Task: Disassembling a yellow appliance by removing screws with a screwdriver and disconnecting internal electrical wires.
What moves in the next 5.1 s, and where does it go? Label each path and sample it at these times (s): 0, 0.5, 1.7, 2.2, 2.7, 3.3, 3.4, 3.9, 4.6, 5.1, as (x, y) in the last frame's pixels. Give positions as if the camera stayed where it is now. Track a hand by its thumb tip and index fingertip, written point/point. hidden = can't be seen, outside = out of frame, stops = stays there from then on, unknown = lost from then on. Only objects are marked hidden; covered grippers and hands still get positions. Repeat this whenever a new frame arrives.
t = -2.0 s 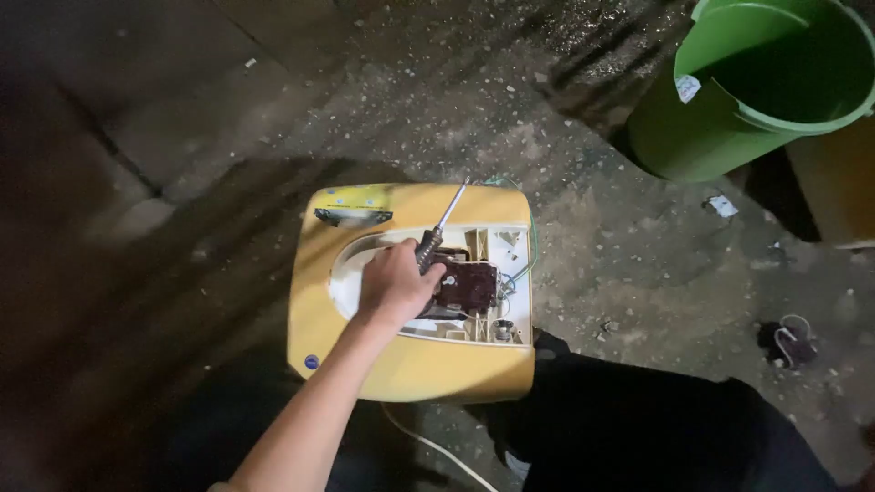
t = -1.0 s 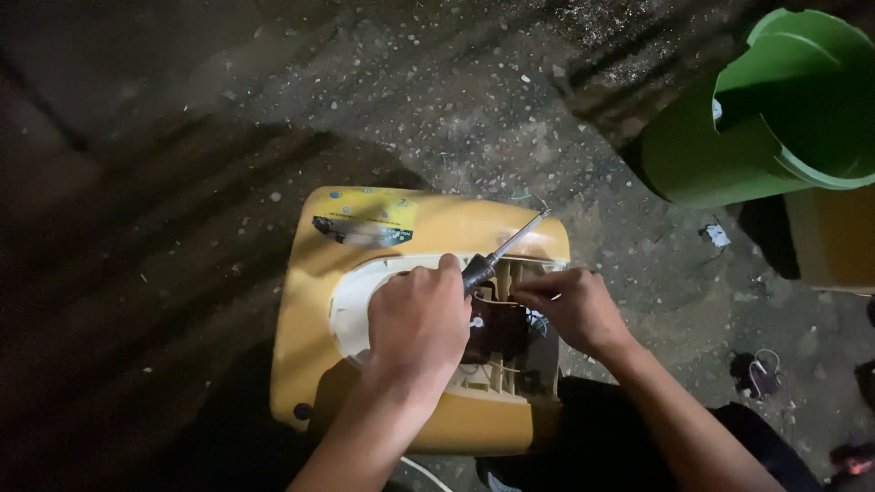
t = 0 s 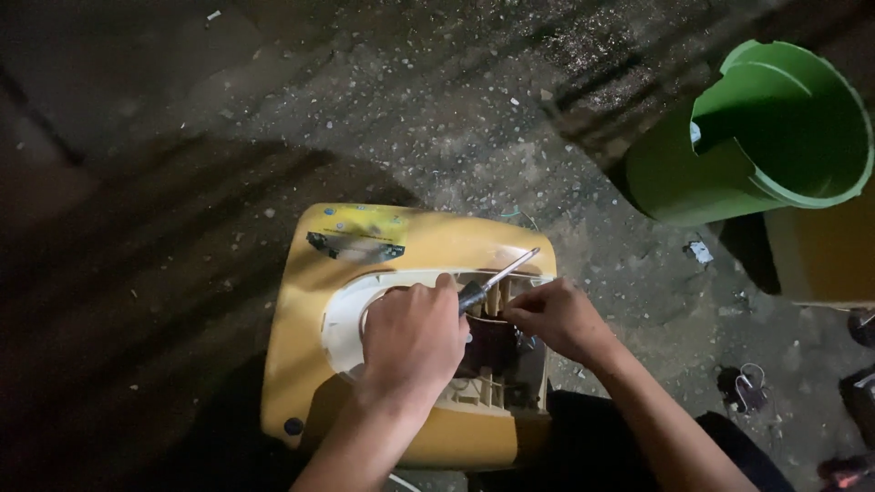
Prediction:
screwdriver with black and orange handle: (477, 290) (470, 320) (490, 317) (514, 324) (526, 327) (511, 318) (513, 317) (520, 319) (556, 329) (542, 313)
left hand: (459, 316)/(436, 311) (445, 348)/(435, 331) (507, 325)/(491, 299) (526, 329)/(505, 303) (526, 350)/(532, 319) (514, 340)/(514, 310) (515, 340)/(515, 307) (521, 339)/(522, 307) (564, 349)/(559, 317) (561, 338)/(547, 305)
right hand: (512, 318)/(512, 314) (516, 320)/(514, 324) (520, 330)/(501, 318) (525, 341)/(518, 335) (522, 341)/(513, 334) (526, 341)/(505, 327) (525, 342)/(511, 332) (523, 341)/(509, 331) (518, 339)/(512, 333) (517, 334)/(510, 330)

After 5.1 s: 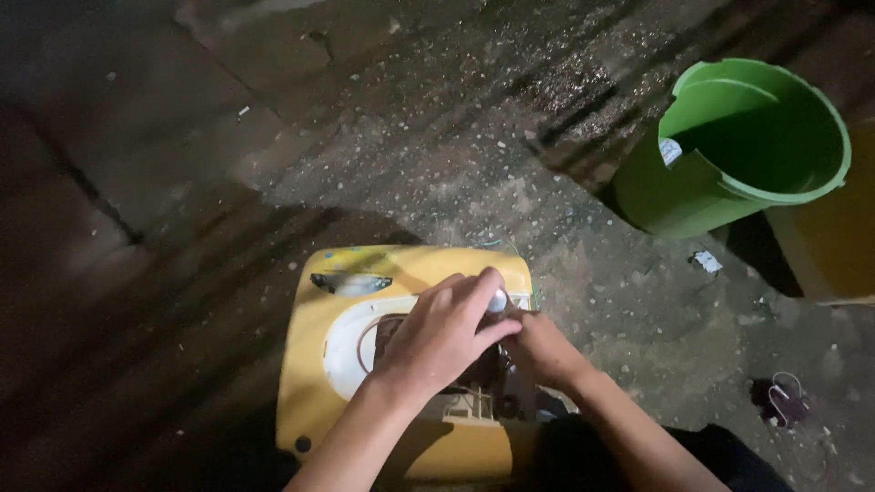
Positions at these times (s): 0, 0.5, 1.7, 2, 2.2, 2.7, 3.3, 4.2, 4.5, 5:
screwdriver with black and orange handle: (496, 305) (504, 322) (497, 327) (493, 309) (496, 305) (513, 278) (512, 276) (501, 280) (511, 279) (517, 285)
left hand: (515, 325)/(500, 297) (517, 336)/(505, 313) (505, 340)/(511, 320) (500, 332)/(503, 301) (503, 326)/(508, 280) (514, 291)/(530, 252) (510, 284)/(526, 262) (510, 285)/(522, 252) (517, 293)/(534, 257) (513, 296)/(533, 265)
right hand: (502, 337)/(497, 335) (501, 331)/(491, 333) (493, 333)/(492, 333) (497, 333)/(489, 323) (491, 334)/(481, 324) (494, 314)/(493, 296) (490, 313)/(495, 289) (489, 313)/(493, 293) (494, 306)/(496, 298) (490, 319)/(496, 305)

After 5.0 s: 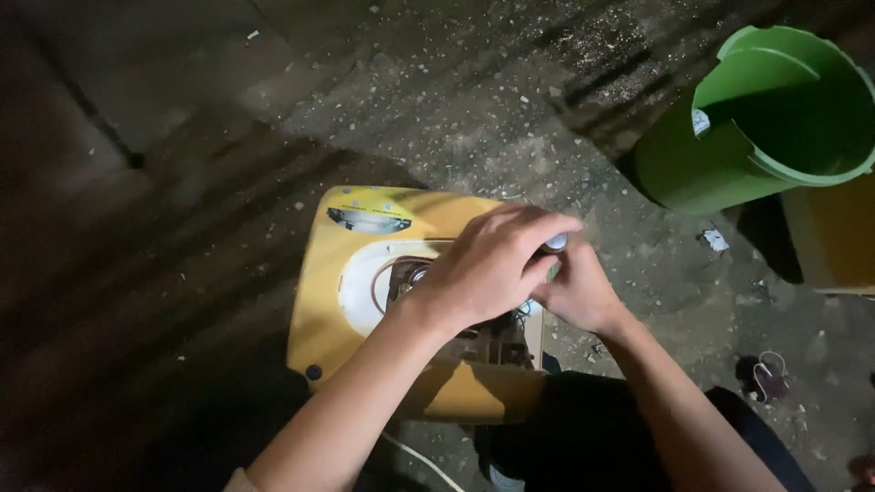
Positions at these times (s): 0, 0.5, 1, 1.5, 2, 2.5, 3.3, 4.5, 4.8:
screwdriver with black and orange handle: (552, 246) (556, 253) (550, 255) (553, 255) (542, 253) (537, 258) (511, 292) (411, 336) (398, 280)
left hand: (551, 255)/(576, 224) (561, 258)/(581, 226) (546, 255)/(578, 235) (549, 261)/(569, 237) (549, 260)/(568, 233) (563, 270)/(537, 240) (499, 289)/(508, 268) (397, 363)/(389, 335) (366, 302)/(393, 304)
right hand: (516, 280)/(524, 266) (515, 279)/(518, 260) (526, 277)/(533, 264) (522, 279)/(531, 270) (524, 281)/(531, 281) (519, 285)/(534, 275) (576, 290)/(573, 282) (546, 312)/(542, 304) (564, 301)/(568, 291)

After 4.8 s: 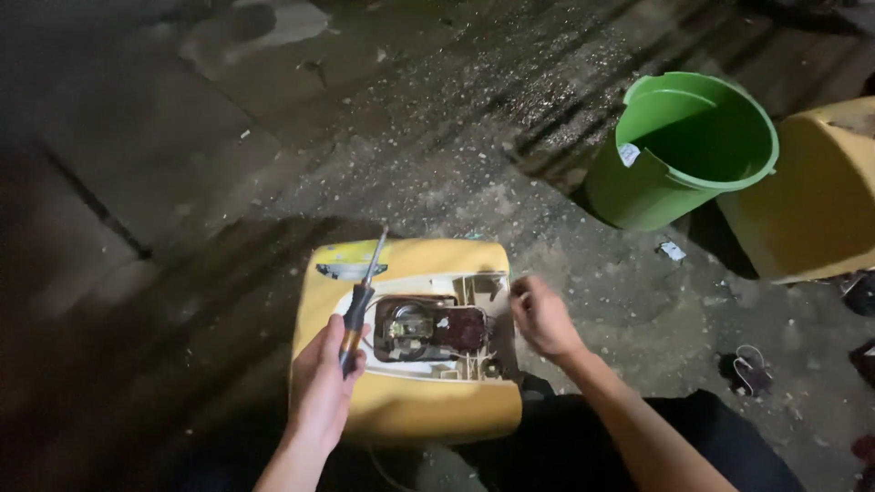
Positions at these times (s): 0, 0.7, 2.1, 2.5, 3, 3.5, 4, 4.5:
screwdriver with black and orange handle: (360, 301) (347, 291) (345, 291) (346, 286) (346, 282) (344, 277) stops
left hand: (333, 321)/(359, 322) (326, 316)/(345, 313) (325, 313)/(340, 308) (325, 309)/(338, 305) (326, 306)/(341, 301) (327, 297)/(340, 300) (332, 289)/(343, 296) (326, 290)/(337, 295)
right hand: (513, 306)/(516, 298) (503, 327)/(507, 342) (494, 319)/(492, 323) (493, 316)/(490, 321) (503, 326)/(505, 329) (496, 327)/(497, 321) (508, 323)/(495, 316) (525, 319)/(506, 299)

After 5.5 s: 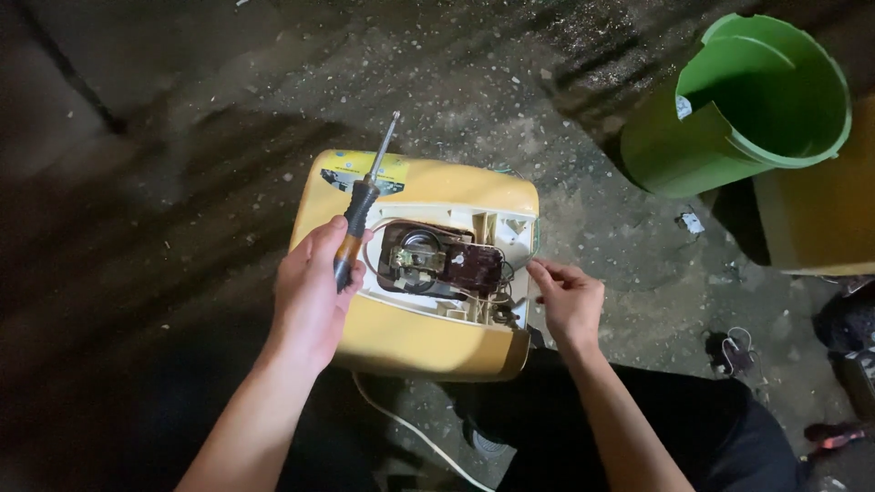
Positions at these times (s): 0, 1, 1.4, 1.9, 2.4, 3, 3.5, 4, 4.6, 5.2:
screwdriver with black and orange handle: (362, 200) (356, 200) (358, 198) (368, 198) (383, 205) (458, 289) (485, 267) (510, 277) (510, 274) (528, 289)
left hand: (341, 217)/(351, 225) (338, 218)/(345, 226) (340, 218)/(347, 225) (349, 218)/(359, 225) (362, 227)/(367, 225) (448, 310)/(446, 279) (495, 282)/(481, 248) (530, 287)/(513, 266) (535, 290)/(512, 266) (538, 303)/(538, 286)
right hand: (528, 268)/(538, 263) (494, 283)/(529, 255) (502, 272)/(532, 259) (507, 282)/(532, 255) (510, 280)/(533, 255) (516, 284)/(515, 270) (498, 285)/(511, 273) (496, 291)/(506, 279) stops

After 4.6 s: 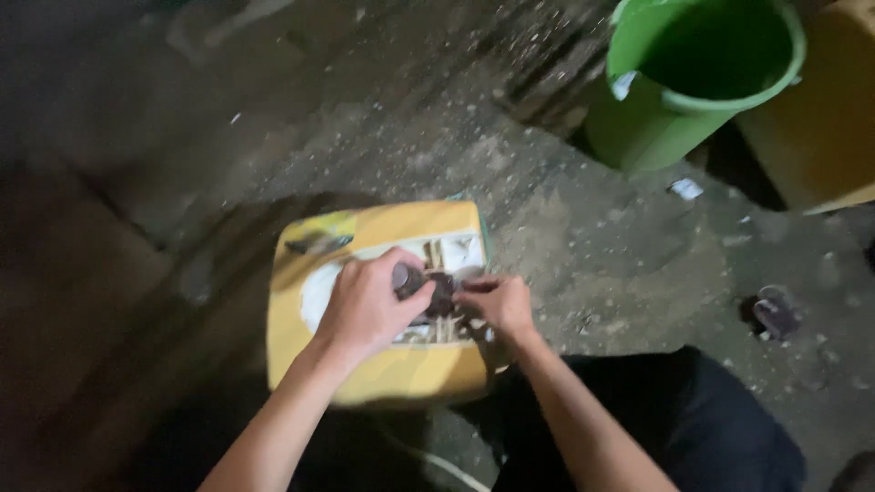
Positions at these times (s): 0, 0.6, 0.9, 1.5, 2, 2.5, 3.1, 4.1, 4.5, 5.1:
screwdriver with black and orange handle: (413, 280) (429, 290) (452, 279) (451, 277) (455, 282) (458, 276) (455, 286) (450, 290) (448, 280) (449, 272)
left hand: (434, 289)/(419, 272) (436, 300)/(442, 285) (448, 293)/(451, 273) (446, 275)/(457, 251) (452, 265)/(471, 242) (465, 269)/(467, 233) (458, 270)/(467, 249) (456, 262)/(468, 247) (450, 270)/(463, 241) (452, 266)/(447, 239)

